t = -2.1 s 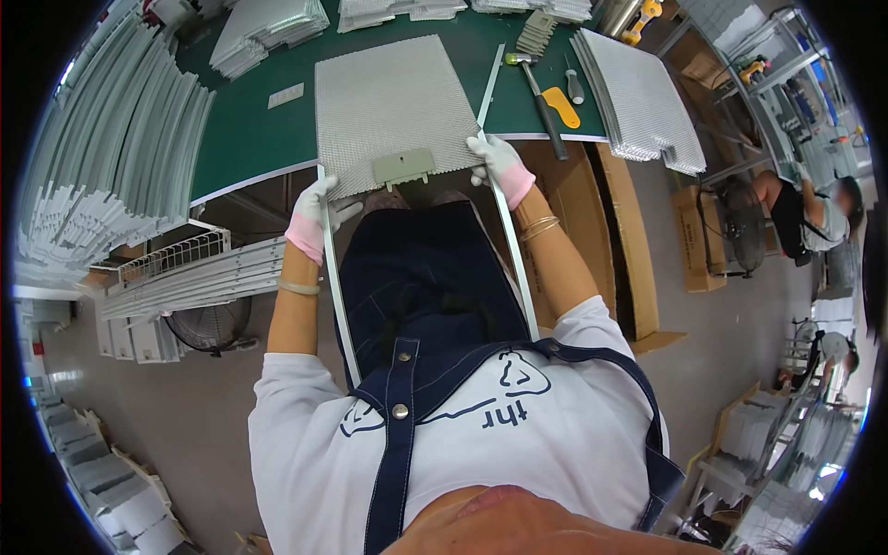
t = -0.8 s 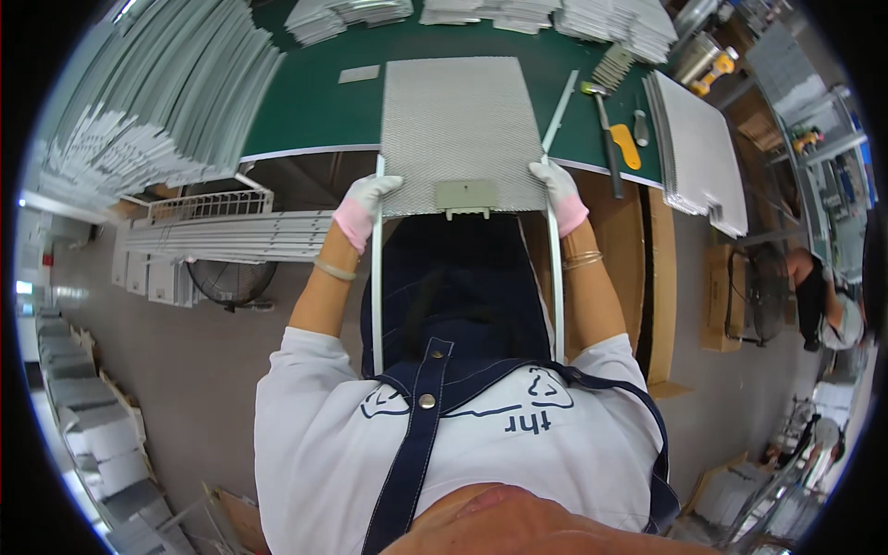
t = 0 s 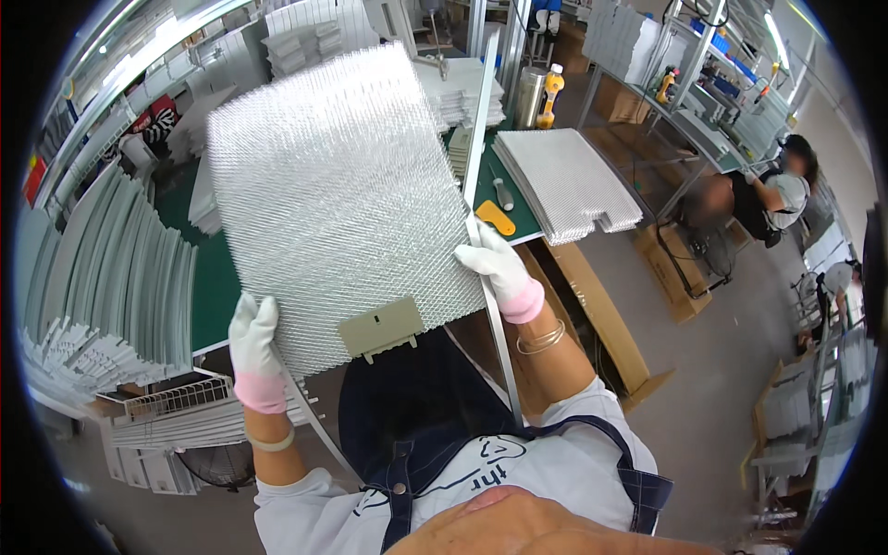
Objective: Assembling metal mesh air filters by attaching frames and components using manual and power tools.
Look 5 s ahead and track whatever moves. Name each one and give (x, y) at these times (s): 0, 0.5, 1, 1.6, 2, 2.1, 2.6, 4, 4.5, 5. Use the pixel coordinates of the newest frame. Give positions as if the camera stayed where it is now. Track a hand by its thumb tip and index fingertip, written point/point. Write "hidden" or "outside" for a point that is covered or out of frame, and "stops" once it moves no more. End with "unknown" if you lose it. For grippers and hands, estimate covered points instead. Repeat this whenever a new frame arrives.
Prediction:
metal mesh filter panel with latch: (347, 208) (307, 71) (315, 103) (338, 172) (352, 203) (347, 204) (402, 359) (390, 324) (393, 350) (383, 323)
aluminium filter frame: (495, 319) (430, 179) (424, 133) (430, 181) (443, 172) (441, 173) (499, 308) (496, 280) (486, 308) (489, 280)
left hand: (263, 298)/(270, 284) (235, 152)/(236, 144) (259, 185)/(256, 172) (246, 163)/(246, 159) (285, 225)/(281, 218) (283, 230)/(281, 224) (318, 329)/(340, 313) (295, 351)/(301, 329) (282, 405)/(313, 360) (293, 350)/(298, 320)
right hand: (455, 245)/(436, 214) (401, 101)/(401, 82) (406, 146)/(406, 137) (415, 115)/(417, 103) (418, 192)/(421, 175) (419, 195)/(422, 179) (452, 290)/(427, 278) (448, 275)/(431, 264) (430, 284)/(408, 270) (473, 271)/(457, 236)

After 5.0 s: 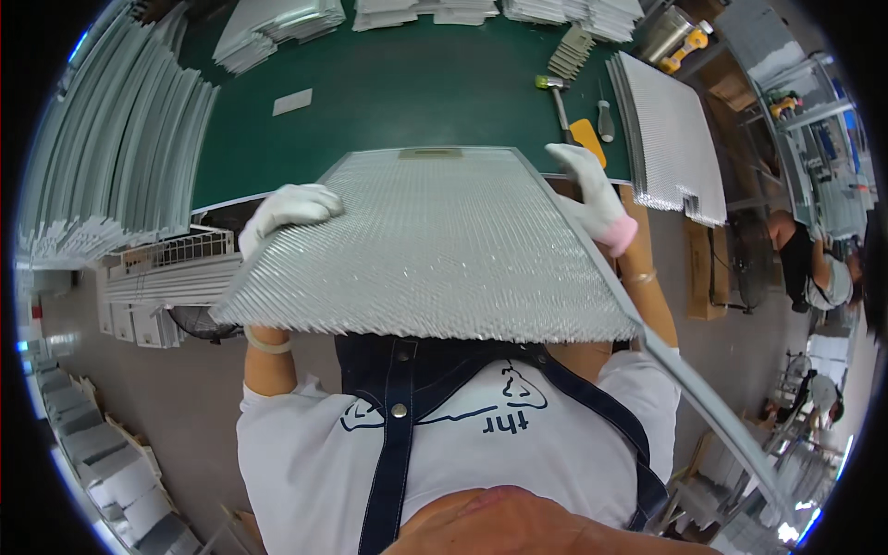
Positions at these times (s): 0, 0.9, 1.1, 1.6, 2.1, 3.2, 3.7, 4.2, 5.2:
metal mesh filter panel with latch: (433, 236) (430, 67) (415, 134) (452, 275) (452, 281) (437, 275) (437, 275) (436, 281) (429, 227)
aluminium filter frame: (579, 236) (581, 78) (584, 148) (561, 258) (559, 257) (561, 251) (569, 260) (577, 271) (568, 209)
yellow plastic scraper: (587, 140) (587, 140) (587, 140) (587, 140) (587, 140) (481, 117) (371, 161) (356, 172) (591, 143)
left hand: (310, 268)/(325, 214) (309, 60)/(305, 54) (321, 164)/(320, 145) (368, 309)/(378, 275) (371, 323)/(381, 299) (367, 312)/(375, 286) (372, 309)/(376, 282) (365, 293)/(370, 272) (348, 237)/(353, 197)
right hand: (550, 198)/(548, 153) (543, 76)/(545, 62) (539, 162)/(527, 142) (537, 235)/(516, 213) (578, 191)/(563, 158) (509, 118)/(515, 113) (391, 158)/(407, 152) (385, 171)/(396, 162) (608, 166)/(602, 132)

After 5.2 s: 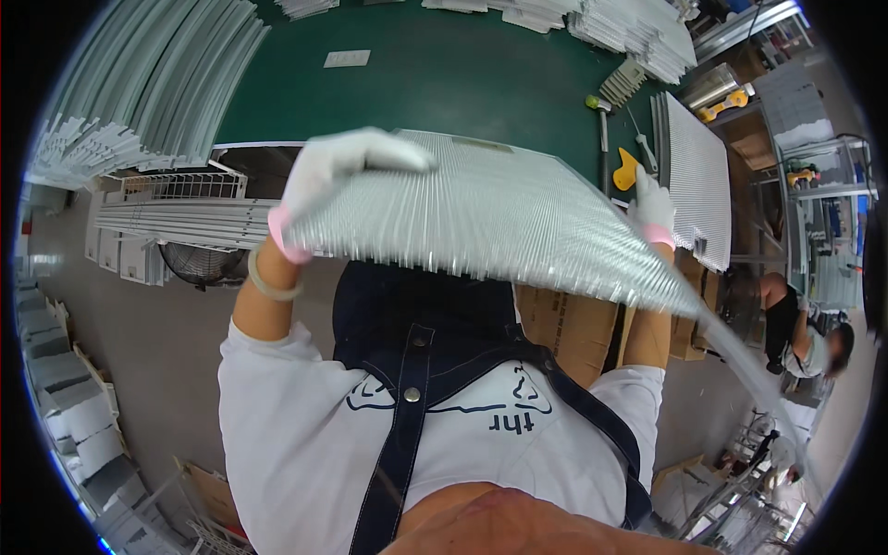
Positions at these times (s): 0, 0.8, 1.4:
metal mesh filter panel with latch: (493, 208) (512, 56) (520, 45)
aluminium filter frame: (624, 222) (620, 78) (629, 81)
left hand: (413, 198)/(419, 161) outside outside
right hand: (635, 194)/(637, 161) (607, 51)/(613, 44) (617, 56)/(622, 46)

